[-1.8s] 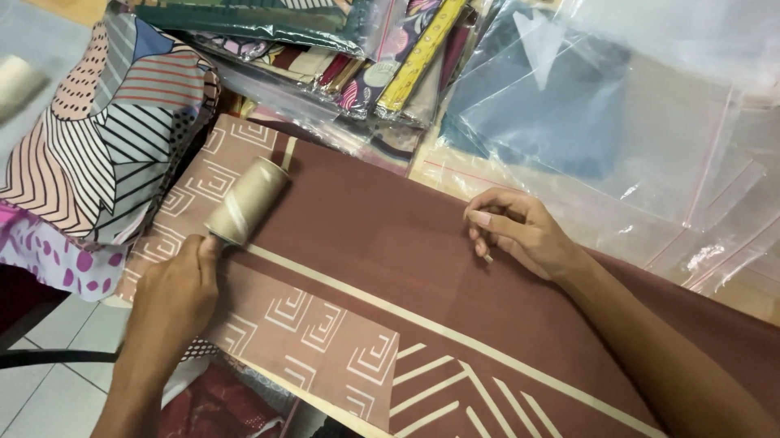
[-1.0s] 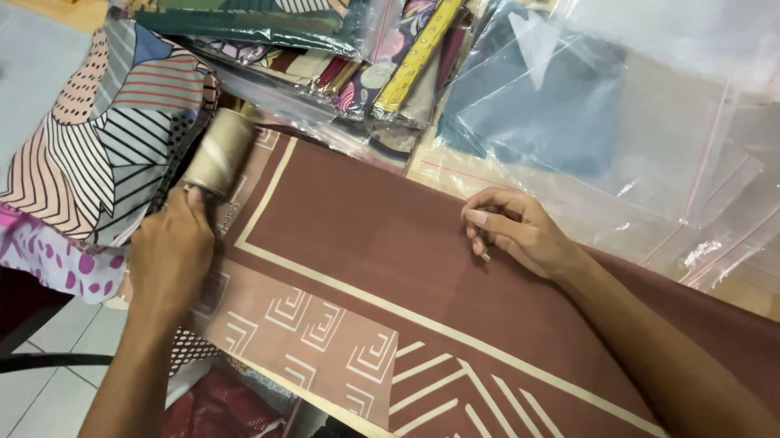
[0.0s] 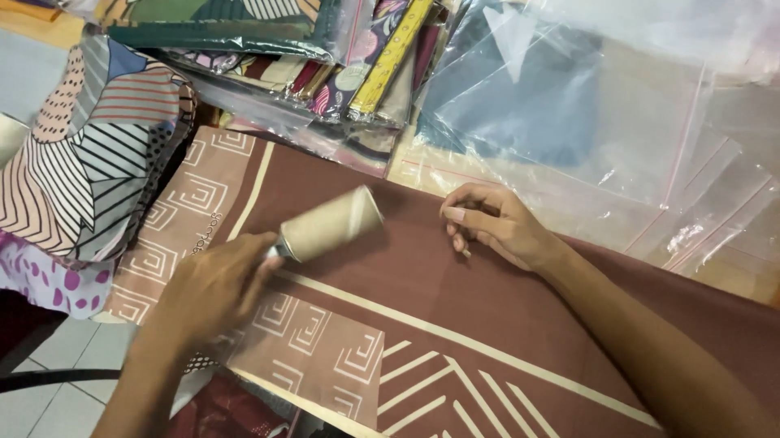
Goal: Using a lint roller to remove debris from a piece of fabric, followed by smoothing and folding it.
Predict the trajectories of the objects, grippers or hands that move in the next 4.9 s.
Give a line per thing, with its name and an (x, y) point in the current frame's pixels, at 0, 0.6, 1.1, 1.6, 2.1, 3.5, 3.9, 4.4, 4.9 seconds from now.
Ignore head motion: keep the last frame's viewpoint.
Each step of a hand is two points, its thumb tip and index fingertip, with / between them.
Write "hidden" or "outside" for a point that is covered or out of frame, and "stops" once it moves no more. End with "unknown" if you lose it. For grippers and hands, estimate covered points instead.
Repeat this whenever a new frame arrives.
lint roller with tan roll and gray handle: (323, 229) (358, 157) (504, 113) (558, 155) (541, 165) stops
left hand: (275, 259)/(276, 239) (324, 215)/(316, 188) (443, 227)/(457, 194) (362, 218)/(359, 186) (504, 308)/(530, 271) (577, 373)/(628, 333) outside outside outside
right hand: (457, 211)/(445, 206) (456, 210)/(441, 202) (490, 160)/(481, 145) (561, 186)/(589, 152) (569, 343)/(567, 286) outside outside outside outside

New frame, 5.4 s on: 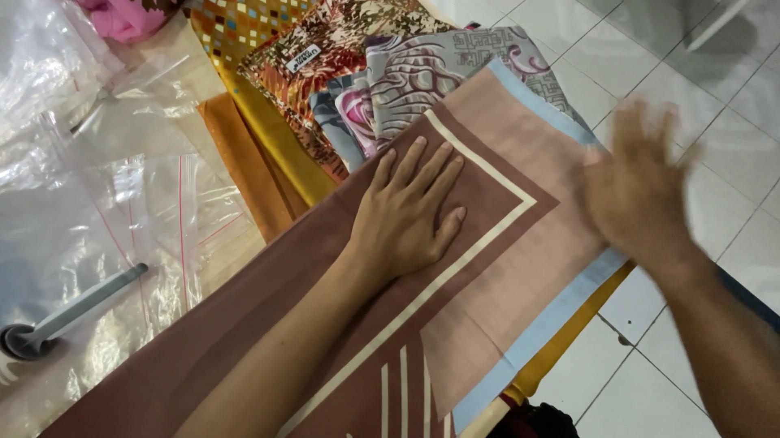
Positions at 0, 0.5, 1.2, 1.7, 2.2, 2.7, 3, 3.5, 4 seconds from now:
left hand: (461, 209)/(454, 154) (460, 207)/(451, 148) (456, 198)/(423, 128) (456, 196)/(443, 137) (541, 361)/(565, 292) (529, 332)/(518, 248) (486, 393)/(527, 355) (395, 311)/(368, 239) (391, 307)/(367, 237)
right hand: (589, 164)/(620, 110) (544, 96)/(559, 54) (502, 80)/(510, 45) (502, 83)/(510, 47) (505, 82)/(511, 48) (502, 85)/(507, 48) (498, 86)/(505, 51) (443, 281)/(421, 218) (421, 351)/(397, 291)

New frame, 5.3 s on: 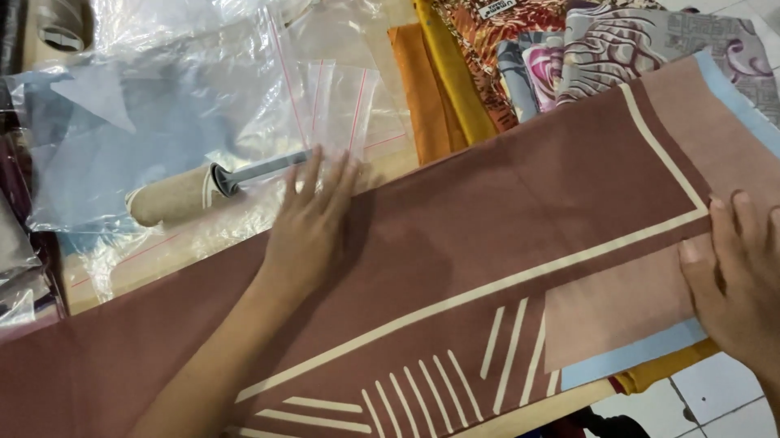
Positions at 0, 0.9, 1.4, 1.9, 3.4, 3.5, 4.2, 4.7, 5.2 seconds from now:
left hand: (342, 211)/(353, 160) (410, 245)/(434, 214) (414, 245)/(437, 218) (417, 250)/(438, 213) (373, 333)/(329, 264) (374, 334)/(331, 265) (295, 337)/(287, 270) (273, 316)/(279, 270) (275, 317)/(281, 272)
right hand: (697, 251)/(717, 208) (495, 332)/(454, 330) (455, 436)/(408, 413) outside (383, 251)/(358, 199) (378, 288)/(343, 241) (390, 268)/(364, 210) outside/(306, 426) outside

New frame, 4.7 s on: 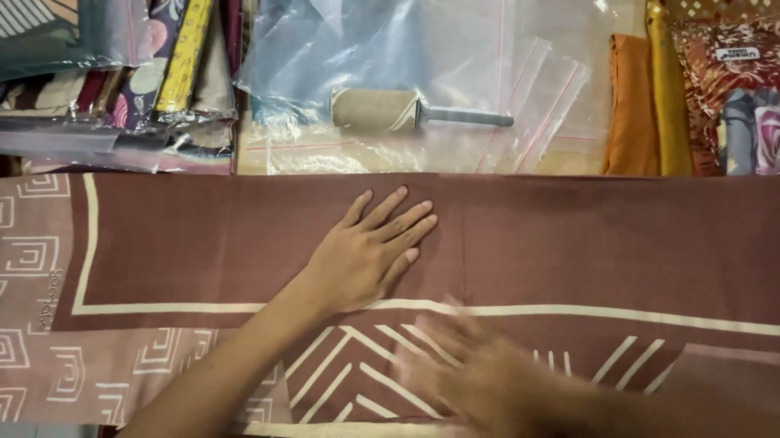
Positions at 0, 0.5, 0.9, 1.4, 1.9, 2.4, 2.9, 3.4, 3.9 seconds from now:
left hand: (414, 255)/(430, 216) (415, 257)/(431, 218) (415, 257)/(432, 218) (417, 258)/(433, 216) (417, 257)/(432, 216) (410, 243)/(422, 207) (396, 243)/(415, 212) (409, 246)/(421, 206) (409, 256)/(423, 207)
right hand: (428, 426)/(397, 365) outside/(377, 437) (417, 426)/(378, 409) (505, 227)/(492, 170) (509, 206)/(503, 158) (449, 286)/(440, 233) (395, 417)/(356, 360) (385, 435)/(337, 428) (387, 428)/(338, 418)

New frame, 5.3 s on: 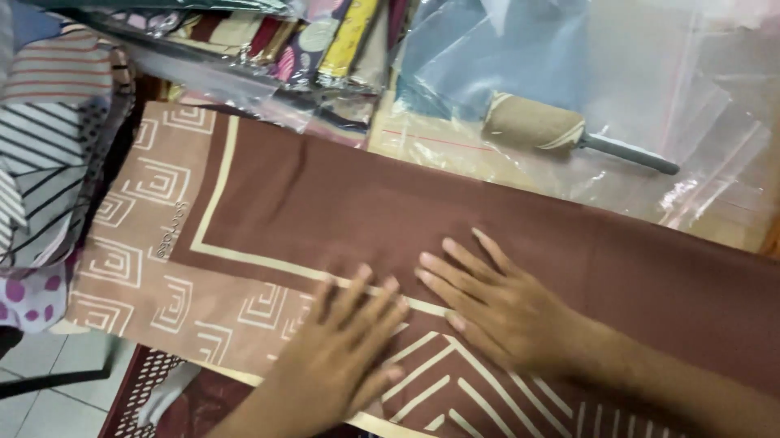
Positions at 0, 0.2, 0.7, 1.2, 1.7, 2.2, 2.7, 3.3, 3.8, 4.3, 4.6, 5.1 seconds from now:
left hand: (404, 374)/(403, 303) (392, 389)/(402, 322) (396, 383)/(406, 318) (399, 382)/(408, 321) (402, 381)/(410, 323) (405, 380)/(414, 321) (404, 381)/(415, 320) (297, 305)/(260, 254) (254, 264)/(188, 217) (270, 216)/(225, 160) (239, 171)/(191, 127) (276, 174)/(235, 108)
right hand: (457, 321)/(429, 276) (442, 283)/(421, 236) (412, 200)/(410, 144) (406, 278)/(380, 230) (378, 211)/(366, 158) (345, 231)/(320, 178) (336, 248)/(318, 201) (363, 268)/(343, 220) (362, 273)/(339, 223) (360, 274)/(341, 222) stops

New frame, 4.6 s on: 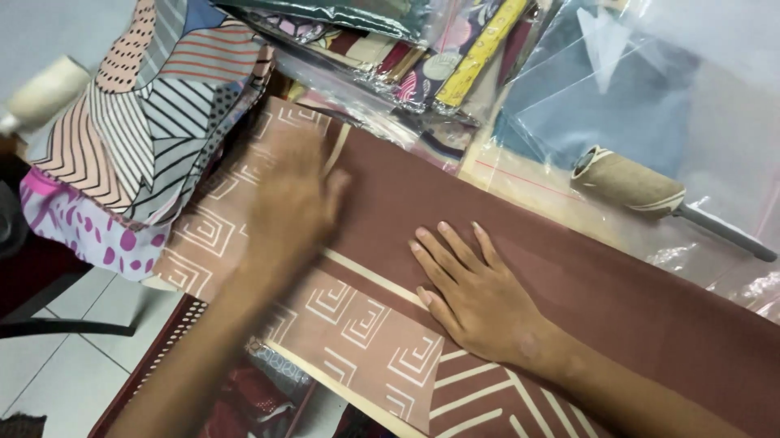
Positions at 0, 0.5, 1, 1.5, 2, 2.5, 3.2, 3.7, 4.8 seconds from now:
brown scarf with cream geometric pattern: (656, 392) (656, 392) (656, 392) (656, 392) (656, 392) (656, 392) (656, 392) (656, 392) (642, 430)
left hand: (342, 177)/(312, 130) (370, 186)/(353, 122) (402, 220)/(399, 157) (401, 205)/(427, 195) (410, 205)/(421, 202) (426, 205)/(434, 173) (442, 265)/(449, 207) (444, 425)/(446, 386) (457, 409)/(452, 414)
right hand: (425, 298)/(417, 244) (422, 297)/(415, 244) (421, 297)/(415, 243) (420, 296)/(413, 244) (420, 297)/(428, 280) (435, 281)/(443, 288) (464, 324)/(462, 297) outside outside

